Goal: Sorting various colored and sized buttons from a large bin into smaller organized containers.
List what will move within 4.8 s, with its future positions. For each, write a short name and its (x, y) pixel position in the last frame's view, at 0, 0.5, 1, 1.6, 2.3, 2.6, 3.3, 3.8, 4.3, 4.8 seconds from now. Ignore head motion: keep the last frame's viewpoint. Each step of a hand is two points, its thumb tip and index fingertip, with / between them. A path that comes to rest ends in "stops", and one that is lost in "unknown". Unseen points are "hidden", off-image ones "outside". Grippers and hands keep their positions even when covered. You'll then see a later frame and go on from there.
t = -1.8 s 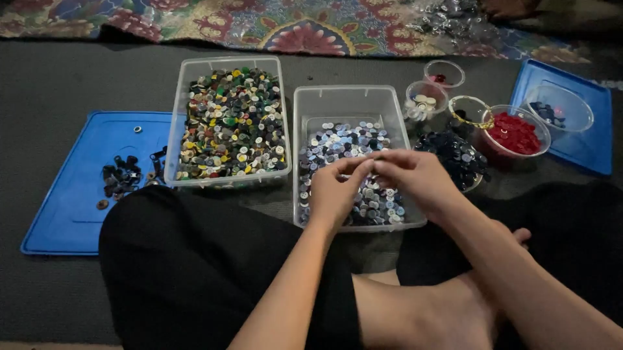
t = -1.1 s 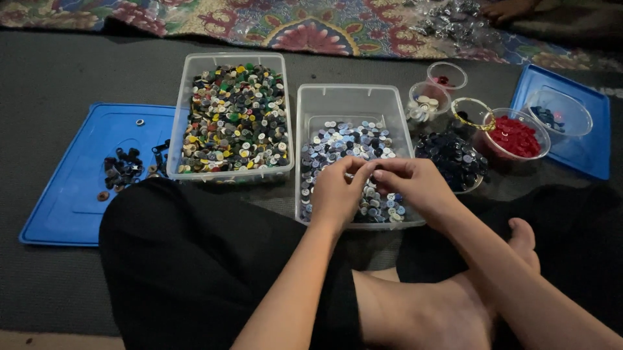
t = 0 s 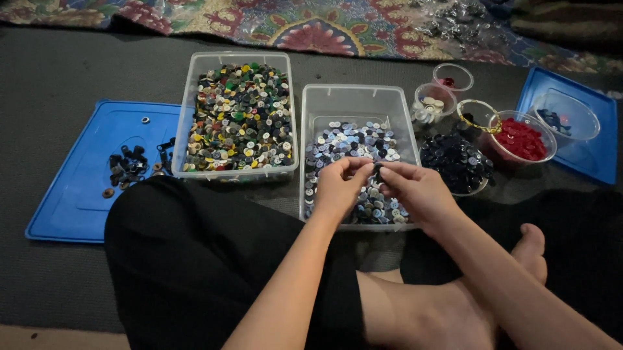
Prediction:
dark button: (378, 170) (380, 172) (467, 143) hidden hidden hidden hidden hidden hidden hidden
left hand: (374, 166)/(370, 163) (362, 156)/(360, 158) (348, 161)/(350, 163) (347, 163)/(349, 166) (334, 164)/(334, 160) (342, 185)/(349, 178) (337, 188)/(341, 183) (343, 175)/(347, 180) (347, 171)/(349, 172) (372, 173)/(369, 167)
right hand: (381, 172)/(378, 165) (383, 181)/(381, 175) (476, 147)/(472, 144) (481, 165)/(484, 153) (425, 138)/(422, 129) (365, 184)/(360, 173) (385, 195)/(376, 195) (374, 207)/(369, 198) (378, 186)/(376, 187) (383, 178)/(380, 174)

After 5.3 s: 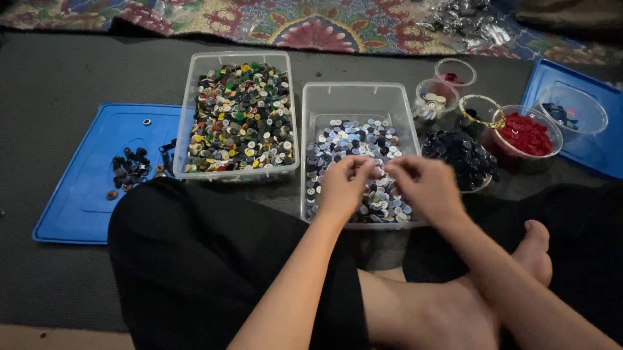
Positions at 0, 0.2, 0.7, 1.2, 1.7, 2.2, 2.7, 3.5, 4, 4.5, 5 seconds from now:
dark button: (386, 166) (459, 126) hidden hidden hidden hidden hidden hidden hidden hidden hidden
dark navy button: hidden hidden hidden hidden (382, 162) (386, 162) (479, 124) hidden hidden hidden hidden
bunch of blue and white buttons: (358, 152) (358, 152) (358, 152) (358, 152) (358, 152) (358, 152) (358, 152) (358, 152) (358, 152) (362, 157) (360, 168)
left hand: (371, 164)/(373, 164) (368, 181)/(369, 180) (366, 198)/(361, 197) (363, 198)/(368, 200) (380, 172)/(381, 179) (379, 168)/(381, 169) (439, 138)/(438, 139) (455, 143)/(451, 139) (349, 154)/(340, 132) (340, 130)/(342, 137) (335, 185)/(341, 164)
right hand: (390, 165)/(390, 163) (469, 130)/(467, 128) (438, 148)/(435, 125) (381, 210)/(376, 209) (392, 163)/(388, 159) (390, 163)/(383, 160) (486, 132)/(485, 128) (489, 142)/(487, 133) (387, 160)/(388, 147) (370, 116)/(356, 137) (391, 185)/(383, 178)

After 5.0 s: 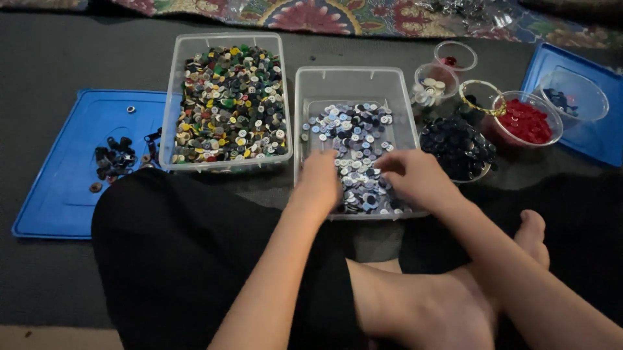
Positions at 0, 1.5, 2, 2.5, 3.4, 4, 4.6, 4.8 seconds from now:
left hand: (329, 179)/(334, 157) (319, 168)/(318, 170) (322, 139)/(322, 144) (333, 149)/(329, 153) (345, 143)/(347, 145) (348, 150)/(348, 150) (352, 150)/(351, 149) (354, 156)/(354, 155)
right hand: (386, 179)/(378, 171) (373, 170)/(376, 170) (379, 149)/(374, 143) (372, 208)/(369, 203) (372, 160)/(373, 170) (369, 155)/(359, 154) (371, 155)/(364, 157) (367, 162)/(363, 164)

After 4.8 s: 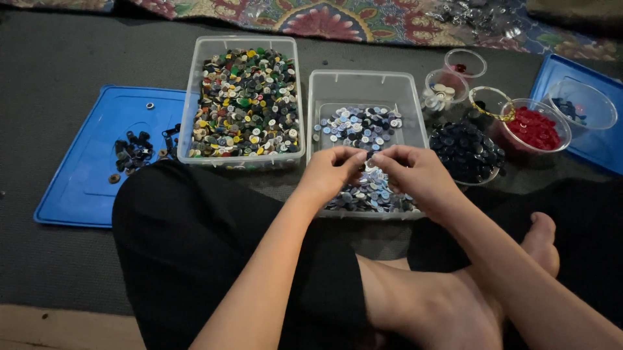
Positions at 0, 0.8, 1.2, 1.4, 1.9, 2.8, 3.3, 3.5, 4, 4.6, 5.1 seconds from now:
dark button: hidden hidden hidden hidden hidden hidden hidden hidden hidden (387, 159) (472, 132)
left hand: (365, 156)/(364, 156) (392, 175)/(386, 174) (362, 167)/(369, 160) (363, 172)/(365, 172) (354, 184)/(357, 175) (371, 197)/(368, 178) (372, 194)/(372, 175) (397, 190)/(396, 179) (399, 174)/(394, 176) (381, 166)/(388, 162) (380, 171)/(382, 163)
right hand: (378, 161)/(374, 164) (387, 159)/(374, 162) (483, 118)/(465, 110) (496, 123)/(477, 107) (483, 140)/(466, 122) (399, 189)/(393, 187) (419, 136)/(413, 144) (426, 139)/(422, 155) (443, 131)/(448, 122) (397, 166)/(394, 160) (480, 134)/(480, 132)

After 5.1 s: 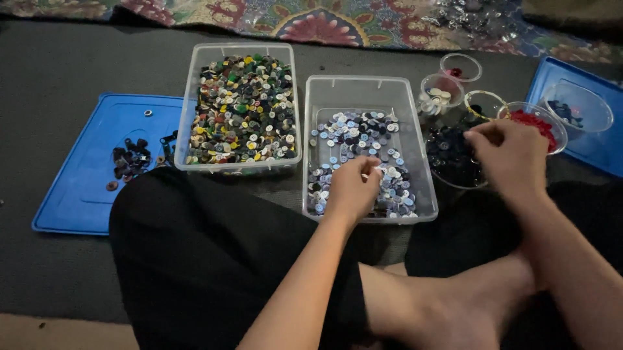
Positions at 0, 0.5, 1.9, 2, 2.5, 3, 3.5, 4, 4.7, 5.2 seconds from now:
dark button: (466, 134) (479, 127) hidden hidden hidden hidden hidden hidden hidden hidden
bunch of blue and white buttons: (359, 151) (359, 151) (367, 150) (370, 156) (362, 187) stops
left hand: (376, 174)/(378, 165) (374, 176)/(378, 169) (352, 123)/(359, 154) (353, 140)/(367, 173) (350, 194)/(353, 190) (353, 199)/(351, 194) (345, 193)/(347, 182) (358, 173)/(346, 168) (358, 178)/(352, 180) (350, 164)/(344, 170)
right hand: (474, 136)/(475, 133) (488, 135)/(487, 127) (389, 132)/(371, 151) (382, 156)/(367, 171) (400, 201)/(393, 190) (396, 168)/(392, 162) (386, 193)/(382, 181) (375, 197)/(370, 185) (383, 160)/(380, 160) (377, 174)/(375, 169)

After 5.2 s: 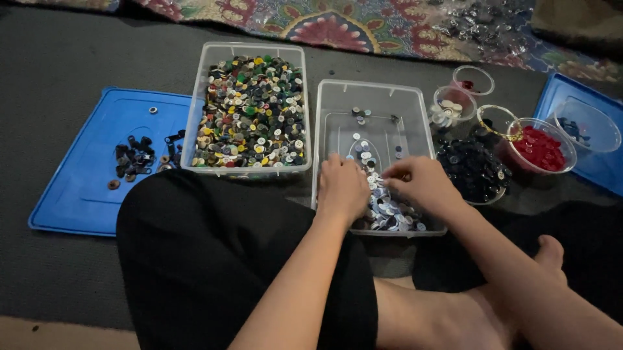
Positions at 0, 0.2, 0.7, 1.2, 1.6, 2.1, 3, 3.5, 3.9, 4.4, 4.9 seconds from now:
few dark buttons: hidden hidden hidden (410, 161) hidden hidden (502, 149) hidden hidden hidden hidden
left hand: (362, 172)/(355, 178) (362, 175)/(358, 181) (370, 183)/(369, 186) (381, 200)/(376, 201) (386, 220)/(384, 219) (382, 216)/(378, 216) (376, 203)/(381, 201) (383, 216)/(382, 206) (383, 214)/(382, 206) (382, 212)/(381, 207) (362, 198)/(370, 197)
right hand: (389, 184)/(387, 179) (388, 205)/(383, 201) (394, 186)/(392, 183) (418, 154)/(408, 157) (403, 222)/(398, 221) (406, 200)/(404, 202) (511, 156)/(506, 150) (521, 158)/(514, 144) (517, 155)/(513, 150) (515, 150)/(502, 155) (449, 161)/(447, 147)

